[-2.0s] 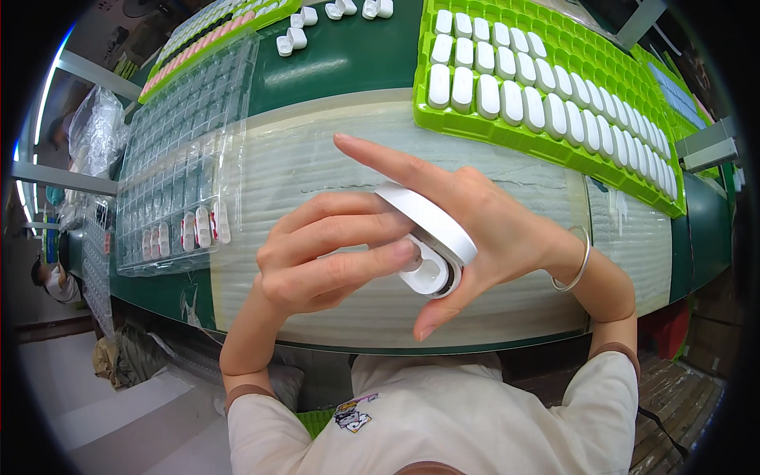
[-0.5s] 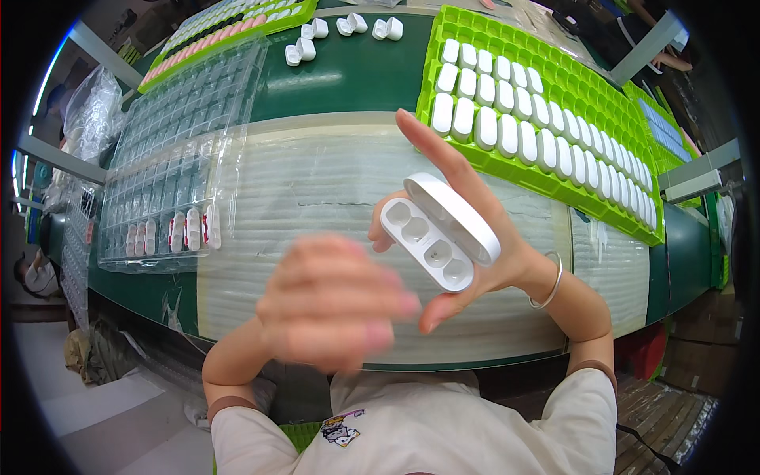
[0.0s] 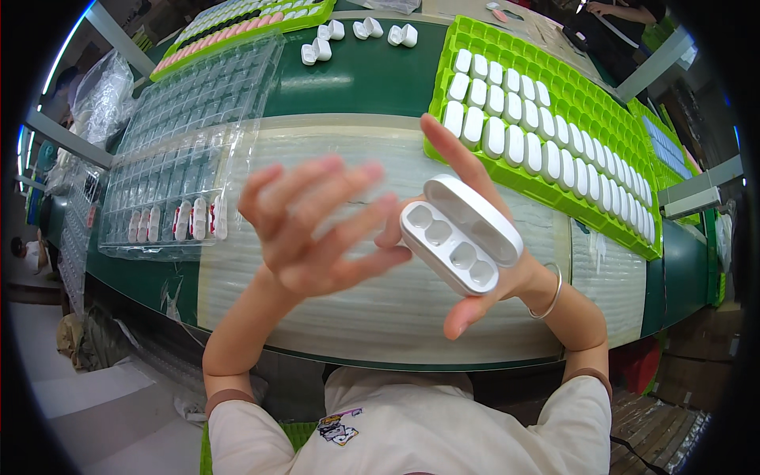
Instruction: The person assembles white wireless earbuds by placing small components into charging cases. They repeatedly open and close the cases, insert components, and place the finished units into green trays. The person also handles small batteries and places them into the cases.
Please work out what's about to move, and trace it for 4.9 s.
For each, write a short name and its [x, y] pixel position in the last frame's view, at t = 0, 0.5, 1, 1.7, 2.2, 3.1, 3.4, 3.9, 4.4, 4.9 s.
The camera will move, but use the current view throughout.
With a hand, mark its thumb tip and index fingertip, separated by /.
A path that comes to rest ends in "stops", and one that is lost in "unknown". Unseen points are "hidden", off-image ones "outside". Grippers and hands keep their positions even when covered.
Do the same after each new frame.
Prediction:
white earbud charging case: [460, 237] [468, 243] [441, 231] [409, 199] [421, 226] [435, 225] [425, 254] [424, 246] [402, 240] [394, 252]
left hand: [405, 246]/[388, 198] [388, 229]/[374, 184] [419, 259]/[414, 219] [406, 227]/[382, 193] [414, 249]/[378, 252] [404, 228]/[365, 216] [392, 252]/[351, 227] [424, 303]/[434, 257] [326, 172]/[305, 157] [351, 174]/[357, 170]
right hand: [435, 349]/[437, 127] [429, 343]/[468, 105] [452, 312]/[398, 143] [417, 138]/[419, 181] [441, 163]/[413, 214] [408, 269]/[439, 158] [407, 298]/[445, 153] [411, 285]/[400, 165] [410, 283]/[395, 171] [420, 260]/[412, 225]

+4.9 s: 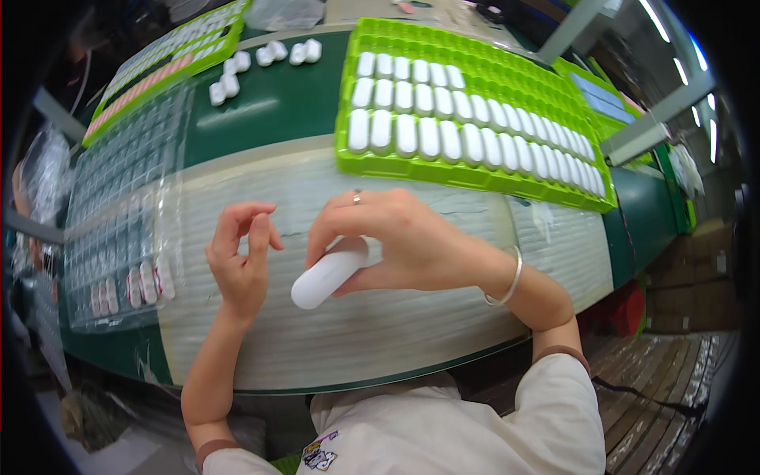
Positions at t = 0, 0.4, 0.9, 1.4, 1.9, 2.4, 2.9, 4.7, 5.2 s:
white earbud charging case: [329, 274] [549, 120] [622, 153] [590, 156] [588, 149] stops
left hand: [263, 214]/[268, 208] [301, 226]/[306, 227] [298, 222]/[301, 221] [324, 219]/[323, 219] [329, 218]/[327, 217] [330, 224]/[327, 223] [325, 229]/[323, 227] [337, 235]/[334, 233] [272, 209]/[269, 205]
right hand: [341, 284]/[320, 254] [521, 125]/[517, 114] [606, 151]/[599, 147] [598, 150]/[592, 151] [594, 167]/[590, 165] [620, 153]/[620, 138] [648, 143]/[647, 105] unknown

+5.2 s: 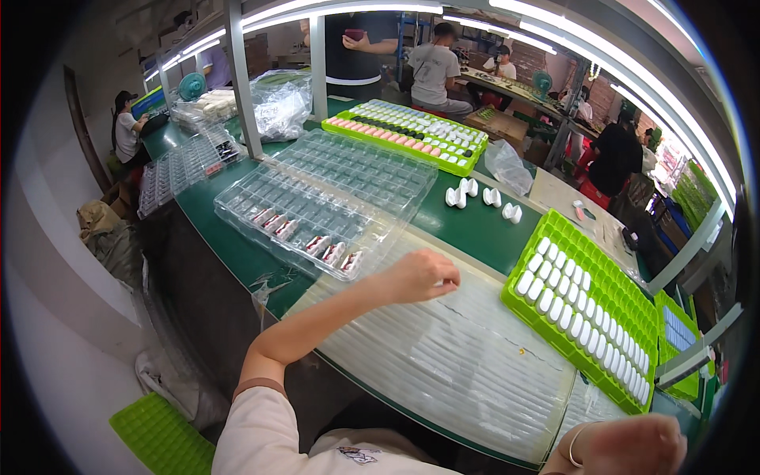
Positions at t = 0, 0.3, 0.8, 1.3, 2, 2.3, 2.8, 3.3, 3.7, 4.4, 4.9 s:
white earbud charging case: [512, 213] [512, 213] [512, 213] [512, 213] [512, 213] [500, 213] [505, 217] [487, 223] [472, 309] [476, 310] [484, 303]
white case insert with battery: [285, 229] [279, 231] [271, 234] [358, 212] [446, 303] [445, 308] [444, 307] [445, 301] [442, 285] [478, 288] [460, 281]
left hand: [452, 289]/[451, 286] [275, 219]/[267, 214] [269, 231]/[260, 229] [361, 217]/[354, 217] [448, 321]/[457, 306] [448, 323]/[455, 310] [447, 323]/[455, 310] [442, 314]/[453, 300] [436, 295]/[441, 282] [457, 298]/[463, 286] [451, 293]/[444, 284]

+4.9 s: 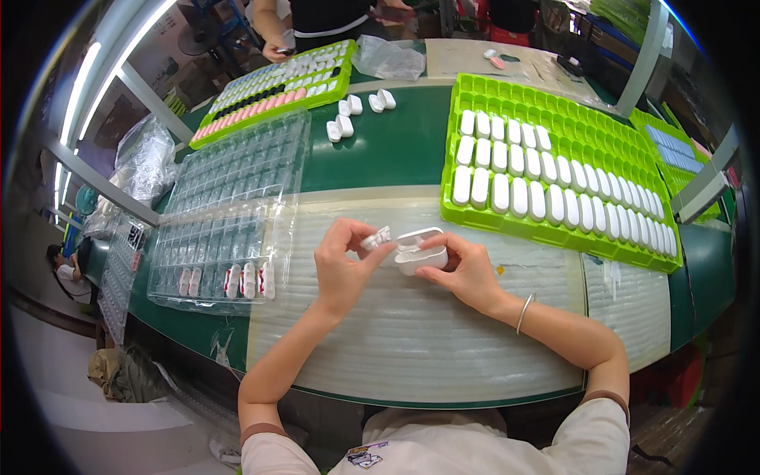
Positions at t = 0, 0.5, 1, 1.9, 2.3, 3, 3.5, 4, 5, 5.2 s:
white earbud charging case: [420, 252] [430, 254] [428, 253] [424, 258] [440, 285] [441, 288] [441, 279] [442, 274] [410, 275] [412, 282]
white case insert with battery: [376, 239] [409, 248] [405, 240] [417, 260] [433, 289] [439, 293] [441, 286] [442, 281] hidden hidden
left hand: [388, 243]/[372, 239] [424, 255]/[412, 238] [404, 251]/[398, 241] [409, 270]/[409, 262] [423, 295]/[424, 286] [424, 302]/[428, 291] [426, 305]/[430, 279] [423, 295]/[431, 271] [423, 289]/[399, 276] [427, 294]/[399, 290]
right hand: [422, 273]/[427, 245] [420, 278]/[420, 247] [419, 278]/[420, 239] [417, 298]/[418, 230] [436, 340]/[399, 232] [441, 341]/[399, 242] [439, 329]/[403, 233] [446, 318]/[404, 228] [415, 234]/[419, 254] [420, 238]/[419, 262]

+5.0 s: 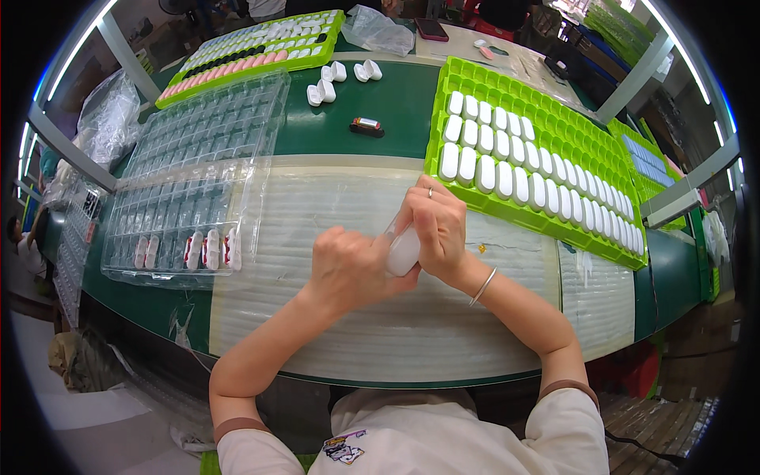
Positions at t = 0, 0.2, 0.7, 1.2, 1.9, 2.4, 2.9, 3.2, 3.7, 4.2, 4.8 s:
white earbud charging case: [404, 247] [400, 252] [386, 222] [419, 220] [442, 215] [448, 193] [444, 213] [472, 225] [614, 216] [648, 248] [629, 236]
white case insert with battery: hidden hidden [399, 216] [417, 239] [428, 240] [424, 217] [419, 241] [407, 240] hidden hidden hidden
left hand: [405, 264]/[383, 249] [410, 270]/[383, 264] [397, 244]/[376, 237] [402, 243]/[370, 235] [420, 320]/[380, 280] [339, 233]/[307, 194] [409, 292]/[388, 245] [386, 286]/[364, 228] [366, 229]/[364, 206] [366, 227]/[365, 206] [387, 226]/[386, 221]
right hand: [414, 203]/[409, 226] [418, 208]/[408, 235] [399, 219]/[400, 200] [413, 257]/[416, 215] [423, 246]/[434, 200] [421, 234]/[432, 184] [405, 266]/[418, 200] [403, 259]/[412, 209] [560, 221]/[563, 196] [649, 246]/[643, 240] [635, 207]/[633, 192]

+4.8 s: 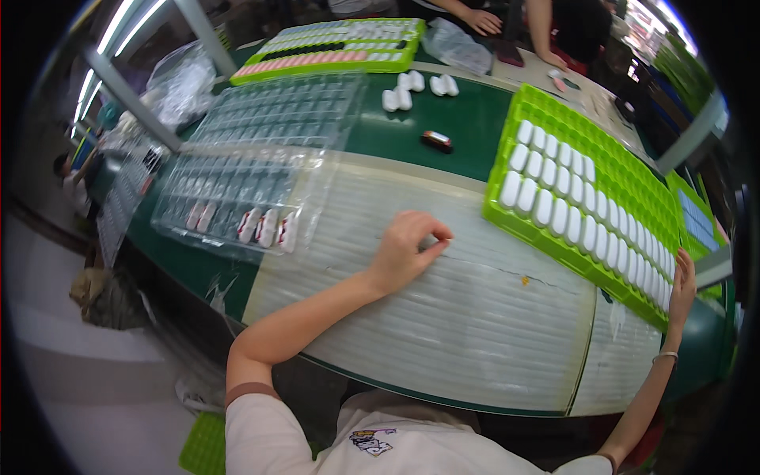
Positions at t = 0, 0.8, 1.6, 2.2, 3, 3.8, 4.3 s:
white earbud charging case: [669, 297] [680, 309] stops
left hand: [442, 242]/[442, 238] outside [240, 469]/outside [243, 472]/outside outside outside outside
right hand: [680, 268]/[681, 252] [394, 267]/[389, 261] [391, 270]/[386, 266] stops

